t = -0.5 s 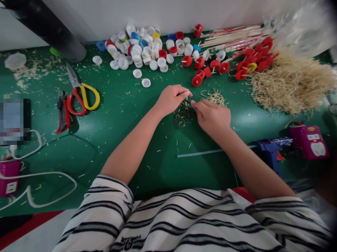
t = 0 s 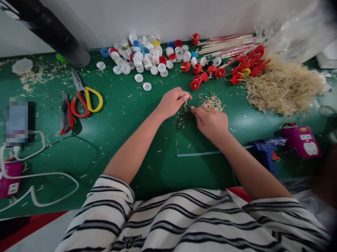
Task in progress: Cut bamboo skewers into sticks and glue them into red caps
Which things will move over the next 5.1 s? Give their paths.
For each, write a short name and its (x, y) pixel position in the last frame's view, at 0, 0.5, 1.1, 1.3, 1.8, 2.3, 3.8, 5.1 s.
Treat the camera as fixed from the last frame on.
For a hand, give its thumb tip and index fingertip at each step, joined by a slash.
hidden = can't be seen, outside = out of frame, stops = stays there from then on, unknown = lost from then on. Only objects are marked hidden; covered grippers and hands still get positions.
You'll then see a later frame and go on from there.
short sharpened bamboo stick: (186, 100) (186, 100) (186, 99) (186, 100) (187, 99) (187, 99) (179, 95) (122, 134)
slim metal craft knife: (189, 107) (188, 106) (188, 106) (189, 109) (189, 105) (189, 104) (213, 119) (199, 159)
left hand: (187, 96)/(192, 100) (187, 96)/(192, 101) (186, 95)/(192, 100) (186, 95)/(191, 101) (186, 96)/(190, 102) (186, 96)/(190, 102) (179, 83)/(183, 92) (118, 127)/(122, 131)
right hand: (194, 111)/(192, 113) (193, 109)/(191, 111) (193, 109)/(191, 111) (195, 112)/(191, 113) (193, 108)/(191, 111) (194, 107)/(192, 110) (200, 116)/(210, 120) (199, 158)/(193, 158)

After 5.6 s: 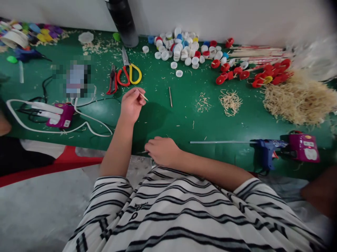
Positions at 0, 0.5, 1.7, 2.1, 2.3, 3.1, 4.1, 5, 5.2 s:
short sharpened bamboo stick: (143, 96) (144, 96) (163, 101) (158, 101) (156, 100) (156, 104) (170, 109) (174, 113) (177, 113)
slim metal craft knife: (146, 151) (197, 114) (213, 118) (207, 135) (207, 138) (189, 103) (215, 104) (217, 107) (216, 100)
left hand: (141, 86)/(142, 94) (143, 87)/(144, 94) (162, 100)/(164, 103) (157, 99)/(160, 101) (154, 97)/(157, 100) (156, 98)/(158, 101) (170, 105)/(170, 109) (175, 107)/(175, 111) (177, 108)/(178, 112)
right hand: (150, 150)/(149, 151) (194, 118)/(193, 117) (205, 121)/(205, 121) (203, 135)/(203, 138) (206, 137)/(206, 141) (191, 105)/(190, 105) (216, 96)/(214, 94) (216, 103)/(219, 103) (217, 104)/(217, 106)

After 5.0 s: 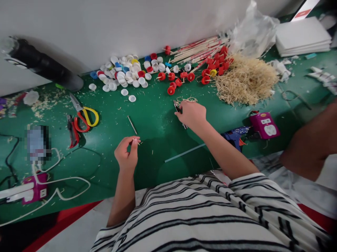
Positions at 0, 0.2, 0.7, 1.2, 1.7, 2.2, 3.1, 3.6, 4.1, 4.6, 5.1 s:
slim metal craft knife: (180, 114) (176, 109) (167, 120) (167, 119) (163, 118) (162, 122) (195, 111) (181, 109) (196, 93) (188, 92) (191, 101)
right hand: (177, 111)/(180, 110) (178, 113)/(180, 113) (168, 120)/(169, 123) (169, 124)/(168, 121) (165, 121)/(168, 119) (166, 124)/(167, 123) (197, 113)/(193, 113) (182, 104)/(178, 103) (194, 93)/(189, 84) (192, 92)/(188, 94) (193, 105)/(188, 102)

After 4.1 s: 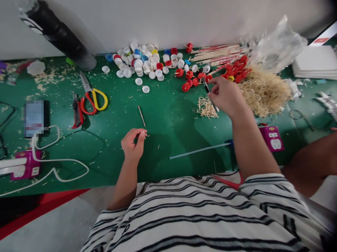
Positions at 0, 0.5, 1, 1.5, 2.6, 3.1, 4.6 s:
slim metal craft knife: (211, 96) (201, 94) (205, 103) (208, 114) (216, 117) (211, 126) (211, 126)
large heap of bamboo shavings: (264, 92) (264, 92) (264, 92) (264, 92) (264, 92) (264, 89) (253, 91)
right hand: (209, 96)/(206, 86) (206, 95)/(201, 96) (207, 107)/(202, 103) (208, 113)/(204, 109) (218, 120)/(213, 117) (234, 108)/(240, 96) (265, 88)/(265, 81)

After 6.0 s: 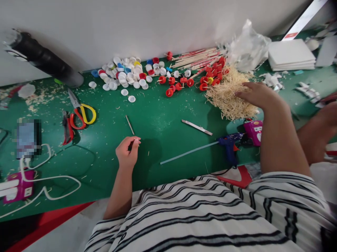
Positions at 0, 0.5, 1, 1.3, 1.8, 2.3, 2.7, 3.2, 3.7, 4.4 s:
short sharpened bamboo stick: (138, 141) (138, 140) (138, 139) (136, 139) (130, 137) (126, 137) (123, 138) stops
slim metal craft knife: (197, 127) (197, 127) (194, 123) (193, 124) (194, 121) (197, 126) stops
blue hot glue gun: (230, 142) (230, 142) (230, 142) (230, 142) (230, 142) (230, 142) (230, 142) (236, 144) (227, 145) (231, 140)
left hand: (137, 139)/(140, 140) (137, 138)/(140, 139) (137, 139)/(139, 138) (134, 138)/(137, 136) (127, 137)/(130, 134) (124, 129)/(124, 121) (133, 103)/(130, 94) (135, 101)/(135, 97) (138, 98)/(139, 93) (147, 80)/(142, 75)
right hand: (233, 93)/(242, 84) (244, 85)/(249, 72) (193, 125)/(189, 123) (194, 125)/(191, 124) (195, 123)/(192, 118) (197, 128)/(194, 122) (225, 146)/(224, 139) (226, 150)/(233, 143) (223, 155)/(224, 147) (225, 153)/(228, 146)

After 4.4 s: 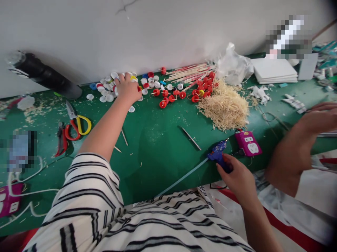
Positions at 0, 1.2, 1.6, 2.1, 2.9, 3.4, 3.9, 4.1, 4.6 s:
blue hot glue gun: (218, 152) hidden (195, 134) (190, 126) (167, 135) stops
red bottle cap: (140, 89) (141, 109) (142, 118) (146, 121) (146, 127) (147, 129) stops
left hand: (142, 92)/(138, 87) (143, 112)/(142, 106) (144, 121)/(145, 116) (150, 125)/(149, 119) (146, 131)/(149, 122) (147, 134)/(150, 124) stops

